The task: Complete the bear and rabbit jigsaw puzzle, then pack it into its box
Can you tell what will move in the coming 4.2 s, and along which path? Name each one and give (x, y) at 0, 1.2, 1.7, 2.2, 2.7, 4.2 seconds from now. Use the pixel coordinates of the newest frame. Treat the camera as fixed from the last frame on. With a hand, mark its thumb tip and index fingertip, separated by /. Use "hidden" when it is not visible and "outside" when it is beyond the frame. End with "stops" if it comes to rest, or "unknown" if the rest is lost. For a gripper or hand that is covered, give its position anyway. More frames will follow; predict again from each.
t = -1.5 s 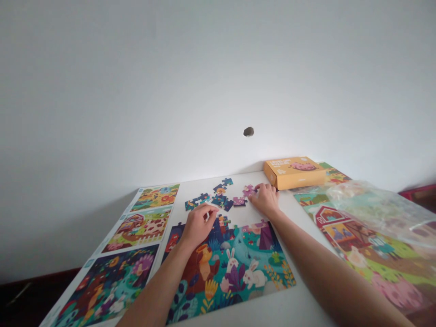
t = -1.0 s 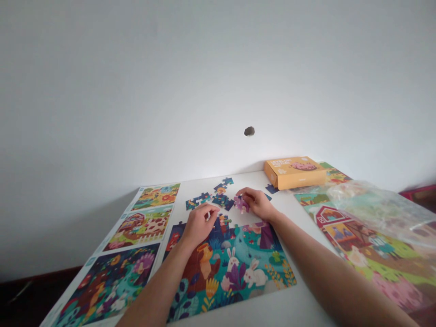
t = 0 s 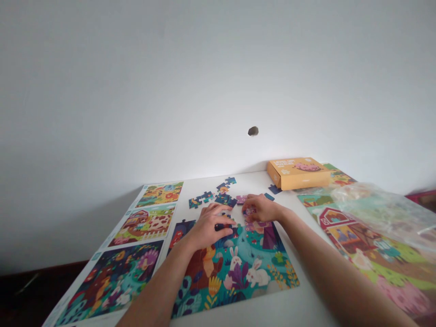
pink and purple puzzle piece: (241, 200) (243, 199) (244, 196) (256, 204) (261, 212) (261, 214)
right hand: (248, 220)/(244, 213) (244, 203)/(246, 194) (247, 197)/(246, 191) (259, 202)/(252, 197) (260, 208)/(255, 204) (259, 212)/(261, 208)

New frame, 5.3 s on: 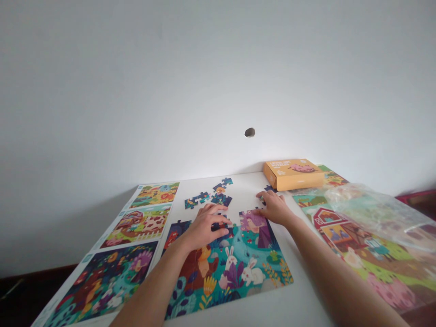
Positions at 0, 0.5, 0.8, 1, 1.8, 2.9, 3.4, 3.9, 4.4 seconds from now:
blue and teal puzzle piece: (262, 196) (269, 195) (266, 195) (262, 196) (252, 199) (243, 195) stops
dark blue corner puzzle piece: (270, 189) (270, 189) (270, 189) (270, 189) (269, 187) (254, 188) stops
navy patterned puzzle piece: (204, 196) (204, 196) (204, 196) (204, 196) (204, 196) (207, 200) (207, 204) (224, 212) (232, 212)
left hand: (227, 231)/(230, 226) (227, 230)/(230, 225) (221, 217)/(226, 219) (217, 212)/(223, 213) (215, 213)/(219, 207) (210, 209)/(211, 200) (206, 208)/(205, 196) (226, 215)/(228, 208) (223, 216)/(230, 205)
right hand: (256, 211)/(259, 197) (268, 199)/(271, 195) (268, 199)/(270, 198) (266, 200)/(266, 199) (258, 198)/(261, 188) (248, 207)/(244, 200) (251, 203)/(246, 197) (243, 208)/(238, 202) (242, 213)/(235, 209)

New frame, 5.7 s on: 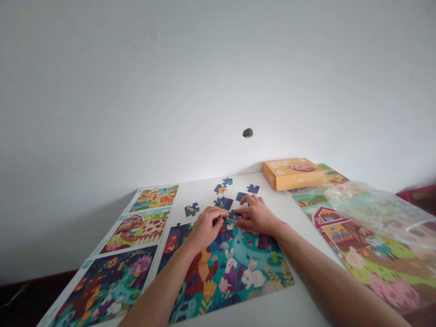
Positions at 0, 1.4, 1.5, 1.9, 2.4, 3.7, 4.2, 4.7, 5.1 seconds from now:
left hand: (222, 219)/(231, 216) (229, 227)/(234, 217) (229, 226)/(234, 216) (228, 224)/(234, 218) (229, 225)/(234, 217) (231, 230)/(232, 216) (235, 239)/(232, 214) (230, 218)/(231, 217) (219, 215)/(225, 211)
right hand: (236, 225)/(235, 213) (241, 221)/(238, 214) (241, 220)/(238, 214) (240, 219)/(237, 214) (239, 217)/(239, 214) (248, 211)/(239, 210) (234, 230)/(234, 211) (235, 211)/(242, 213) (244, 205)/(248, 207)

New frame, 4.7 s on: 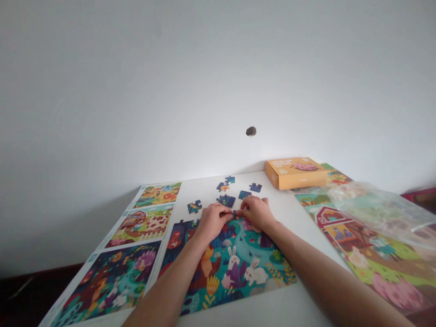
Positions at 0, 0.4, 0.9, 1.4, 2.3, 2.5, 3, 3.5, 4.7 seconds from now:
partly assembled bear and rabbit puzzle: (231, 263) (231, 263) (231, 263) (231, 263) (231, 263) (231, 263) (231, 263) (226, 266) (235, 272)
blue and teal puzzle piece: (245, 194) (245, 194) (245, 194) (245, 196) (234, 205) (237, 203) (250, 195) stops
dark blue puzzle piece with teal leaves: (229, 202) (229, 202) (223, 198) (228, 202) (228, 199) (228, 200) (233, 195) stops
left hand: (232, 216)/(233, 215) (221, 213)/(228, 209) (221, 212)/(221, 203) (223, 212)/(225, 203) (226, 214)/(228, 204) (227, 214)/(227, 206) (224, 214)/(224, 211) (223, 219)/(222, 222) (201, 202)/(205, 207)
right hand: (237, 209)/(244, 211) (247, 204)/(250, 205) (250, 201)/(250, 197) (251, 200)/(248, 198) (240, 207)/(237, 202) (240, 207)/(236, 207) (238, 210)/(235, 204) (247, 215)/(243, 211) (234, 206)/(227, 206)

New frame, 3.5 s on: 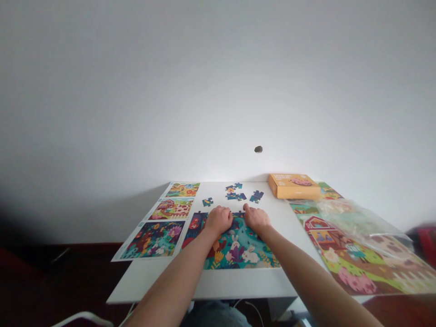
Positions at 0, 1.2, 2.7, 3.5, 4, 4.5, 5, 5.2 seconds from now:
teal puzzle piece with orange bird: (208, 202) (210, 202) (228, 202) (239, 205) (241, 210) (239, 209) (237, 210) (236, 207)
left hand: (230, 213)/(229, 216) (216, 197)/(218, 201) (225, 200)/(225, 199) (232, 219)/(235, 204) (232, 217)/(237, 209) (231, 214)/(234, 210) (231, 214)/(231, 214) (230, 211)/(229, 211)
right hand: (248, 213)/(246, 210) (239, 204)/(234, 203) (233, 200)/(233, 208) (243, 204)/(244, 208) (242, 208)/(242, 208) (240, 208)/(239, 208) (238, 209)/(239, 208) (241, 206)/(239, 205)

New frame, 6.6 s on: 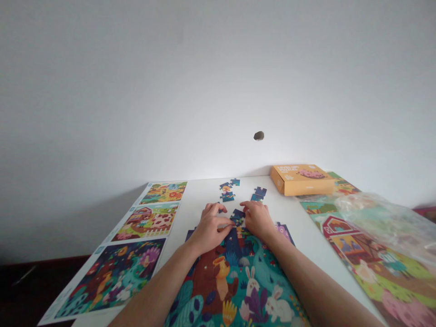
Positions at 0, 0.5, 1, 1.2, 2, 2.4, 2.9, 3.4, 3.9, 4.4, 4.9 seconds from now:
dark blue puzzle piece with teal leaves: (238, 217) (237, 215) (234, 211) (233, 212) (233, 212) (232, 208) stops
left hand: (230, 225)/(235, 226) (230, 224)/(235, 221) (225, 212)/(227, 208) (225, 213)/(228, 211) (224, 212)/(226, 212) (225, 212)/(225, 212) (219, 208)/(221, 208) stops
right hand: (249, 214)/(240, 206) (241, 210)/(240, 210) (238, 210)/(236, 209) (237, 212)/(235, 209) (237, 210)/(234, 206) (239, 209)/(237, 198) (236, 215)/(233, 202) stops

